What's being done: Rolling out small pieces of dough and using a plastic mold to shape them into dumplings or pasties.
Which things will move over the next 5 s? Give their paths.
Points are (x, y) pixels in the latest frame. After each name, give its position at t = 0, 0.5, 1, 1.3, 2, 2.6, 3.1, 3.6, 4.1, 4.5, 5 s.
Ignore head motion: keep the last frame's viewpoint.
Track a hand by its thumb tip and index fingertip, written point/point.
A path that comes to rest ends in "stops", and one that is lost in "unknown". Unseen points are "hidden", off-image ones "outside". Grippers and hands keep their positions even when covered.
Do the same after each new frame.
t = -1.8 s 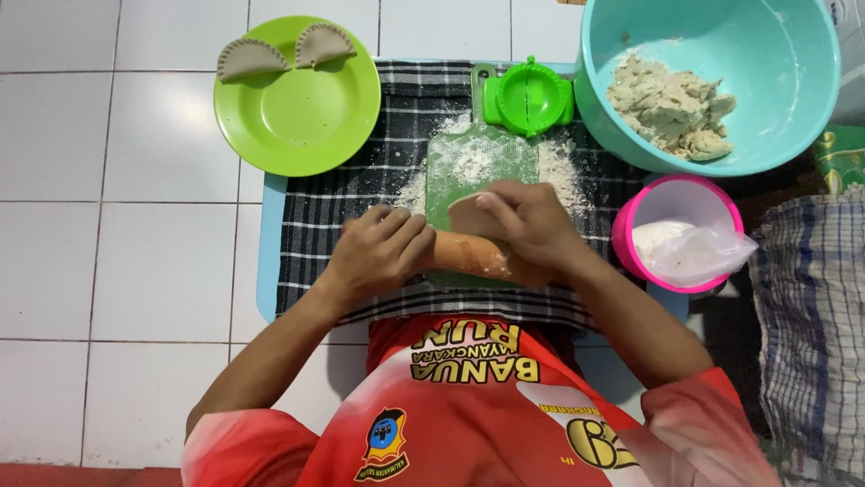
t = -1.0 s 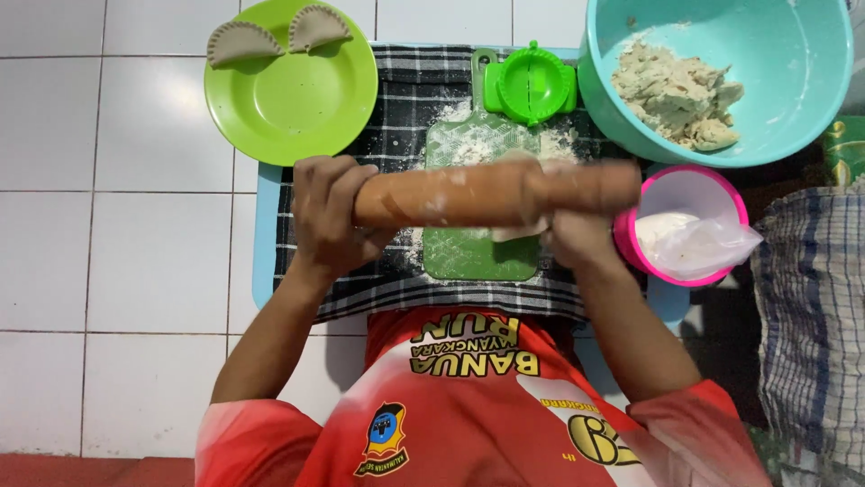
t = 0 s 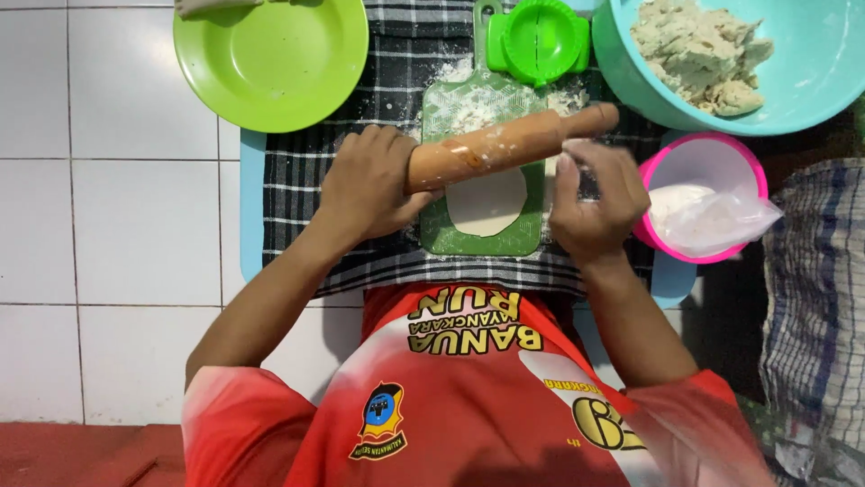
wooden rolling pin: (476, 153) (477, 168) (480, 165) (479, 192) (478, 177) (479, 231) (474, 160) (470, 158) (471, 170) (472, 163) (466, 162)
flattened round dough piece: (485, 199) (485, 199) (485, 199) (485, 199) (485, 199) (485, 199) (484, 165) (472, 158) (466, 177) (472, 208) (495, 235)
left hand: (428, 195)/(414, 147) (467, 204)/(429, 127) (464, 194)/(434, 112) (470, 260)/(434, 165) (475, 226)/(431, 135) (472, 313)/(443, 238) (462, 184)/(429, 107) (440, 177)/(447, 132) (436, 204)/(440, 150) (439, 199)/(436, 156) (419, 174)/(421, 172)
right hand: (562, 152)/(564, 145) (533, 138)/(547, 103) (530, 126)/(561, 83) (522, 181)/(558, 133) (522, 155)/(555, 98) (525, 252)/(561, 208) (519, 130)/(561, 70) (492, 136)/(500, 102) (476, 173)/(468, 141) (484, 199)/(483, 200) (505, 247)/(496, 244)

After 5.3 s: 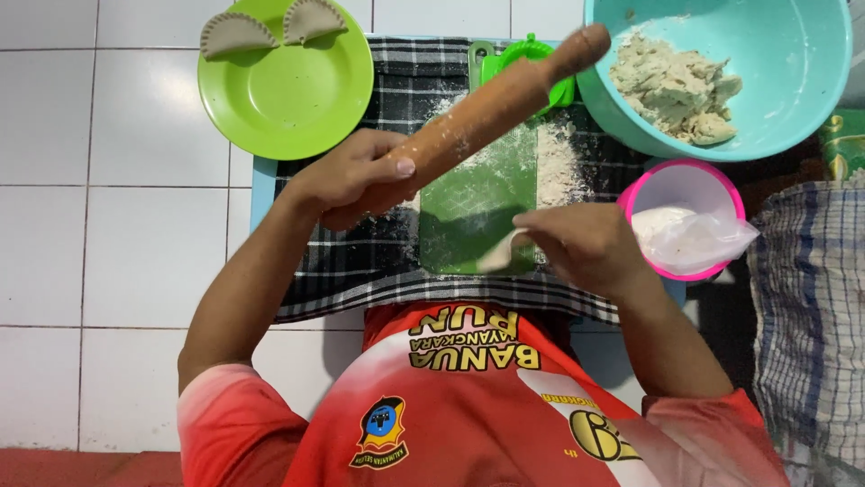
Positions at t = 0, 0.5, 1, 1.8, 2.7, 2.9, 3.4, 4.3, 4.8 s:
flattened round dough piece: (506, 250) (506, 199) (490, 196) (472, 201) (459, 198) (463, 203) (461, 202) (479, 206) (479, 206)
left hand: (416, 163)/(418, 180) (411, 167)/(412, 179) (416, 166)/(414, 176) (419, 177)/(424, 178) (416, 176)/(420, 175) (412, 177)/(417, 172) (415, 177)/(421, 174) (423, 182)/(423, 167) (420, 183)/(419, 166)
right hand: (532, 229)/(518, 227) (492, 232)/(496, 239) (453, 224)/(452, 212) (487, 232)/(488, 194) (434, 210)/(447, 176) (450, 195)/(462, 156) (472, 190)/(490, 178) (493, 140)/(496, 154) (545, 161)/(554, 166)

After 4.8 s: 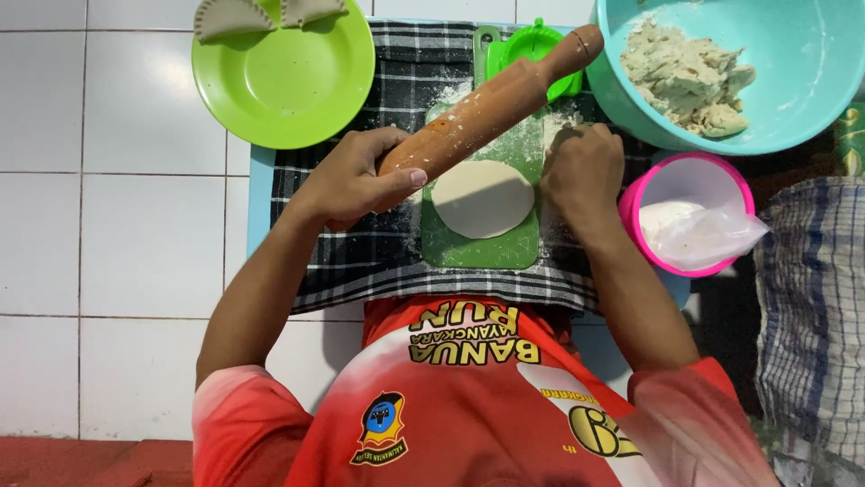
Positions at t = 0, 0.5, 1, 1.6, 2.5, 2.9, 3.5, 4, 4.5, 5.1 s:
wooden rolling pin: (465, 129) (467, 138) (481, 170) (480, 213) (478, 191) (477, 208) (477, 186) (474, 189) (479, 225) (478, 223)
flattened round dough piece: (482, 198) (482, 198) (482, 198) (482, 198) (482, 198) (482, 198) (482, 198) (482, 198) (505, 213) (511, 216)
left hand: (422, 175)/(421, 156) (433, 182)/(421, 147) (444, 200)/(443, 153) (474, 278)/(453, 193) (479, 220)/(456, 145) (481, 273)/(449, 179) (483, 211)/(447, 137) (476, 210)/(441, 140) (478, 257)/(471, 193) (487, 232)/(494, 209)
right hand: (551, 152)/(559, 157) (559, 154)/(559, 160) (543, 140)/(554, 145) (521, 217)/(555, 179) (523, 172)/(558, 123) (522, 207)/(557, 158) (532, 157)/(559, 112) (526, 159)/(550, 115) (521, 239)/(555, 189) (507, 241)/(532, 189)

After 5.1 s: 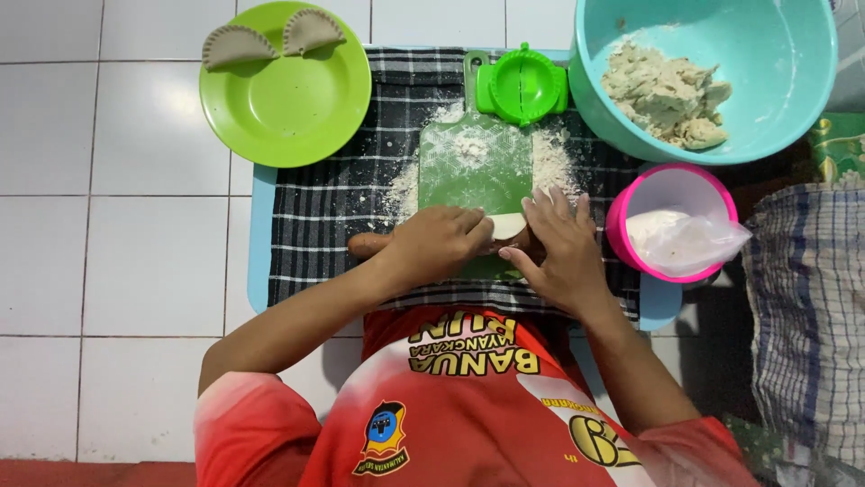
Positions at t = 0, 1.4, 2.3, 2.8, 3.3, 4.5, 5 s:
wooden rolling pin: (473, 235) (473, 227) (465, 173) (474, 228) (472, 245) (387, 126) (378, 130)
flattened round dough piece: (500, 225) (481, 203) (481, 203) (481, 203) (480, 204) (494, 211) (489, 203)
left hand: (482, 243)/(488, 222) (475, 241)/(471, 202) (472, 151)/(467, 129) (493, 272)/(452, 193) (470, 281)/(465, 223) (396, 155)/(368, 152) (486, 229)/(494, 217)
right hand: (502, 253)/(523, 202) (511, 201)/(518, 183) (506, 121)/(521, 87) (510, 237)/(538, 183) (499, 213)/(520, 199) (506, 206)/(500, 198) (499, 209)/(486, 199)

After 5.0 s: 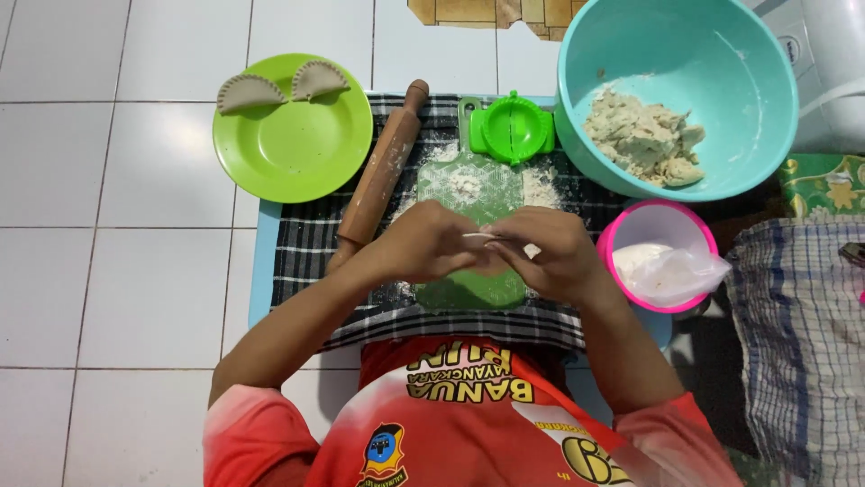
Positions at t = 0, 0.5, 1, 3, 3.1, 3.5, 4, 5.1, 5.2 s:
flattened round dough piece: (480, 241) (528, 234) (543, 221) hidden (542, 193) (549, 181) (475, 187) (473, 178) (472, 178)
green plastic dumpling mold: (512, 129) (512, 129) (512, 129) (434, 237) (442, 216) (463, 154) (483, 182) (473, 178) (473, 177)
left hand: (480, 262)/(487, 250) (513, 210)/(515, 201) (497, 141)/(490, 114) (549, 199)/(530, 194) (473, 165)/(474, 159) (435, 163)/(423, 146) (464, 188)/(460, 175) (416, 169)/(439, 157) (435, 175)/(434, 153)
right hand: (491, 243)/(478, 234) (584, 214)/(533, 188) (585, 211)/(538, 180) (535, 217)/(500, 178) (577, 219)/(547, 186) (582, 191)/(560, 129) (475, 183)/(494, 140) (518, 155)/(527, 154) (515, 157)/(526, 156)

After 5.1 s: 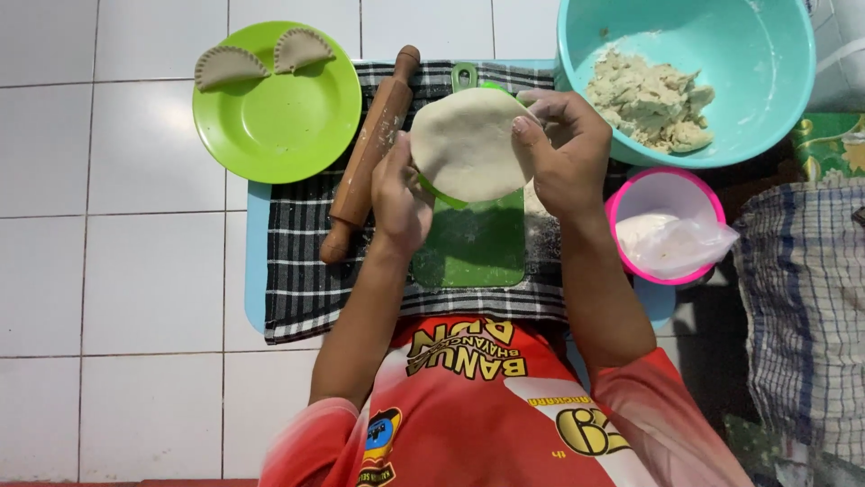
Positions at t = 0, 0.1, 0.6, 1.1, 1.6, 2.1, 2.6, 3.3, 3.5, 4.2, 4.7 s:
flattened round dough piece: (472, 143) (471, 143) (473, 140) (476, 138) (477, 137) (445, 114) (450, 169) (442, 182) (472, 194) (482, 189) (521, 156)
green plastic dumpling mold: (472, 146) (471, 145) (472, 143) (473, 141) (474, 140) (468, 137) (466, 190) (459, 203) (475, 213) (485, 208) (506, 188)
left hand: (411, 137)/(435, 124) (431, 143)/(430, 121) (435, 148)/(435, 131) (443, 162)/(440, 136) (444, 155)/(440, 135) (460, 152)/(445, 121) (425, 152)/(456, 162) (398, 156)/(446, 182) (427, 163)/(471, 185) (446, 160)/(476, 185) (402, 134)/(415, 189)
right hand: (519, 118)/(529, 117) (516, 121)/(528, 120) (525, 123)/(534, 123) (534, 121)/(543, 107) (534, 119)/(546, 118) (481, 181)/(495, 154) (455, 212)/(481, 192) (448, 220)/(473, 206) (459, 224)/(478, 210) (463, 223)/(484, 201) (500, 194)/(515, 181)

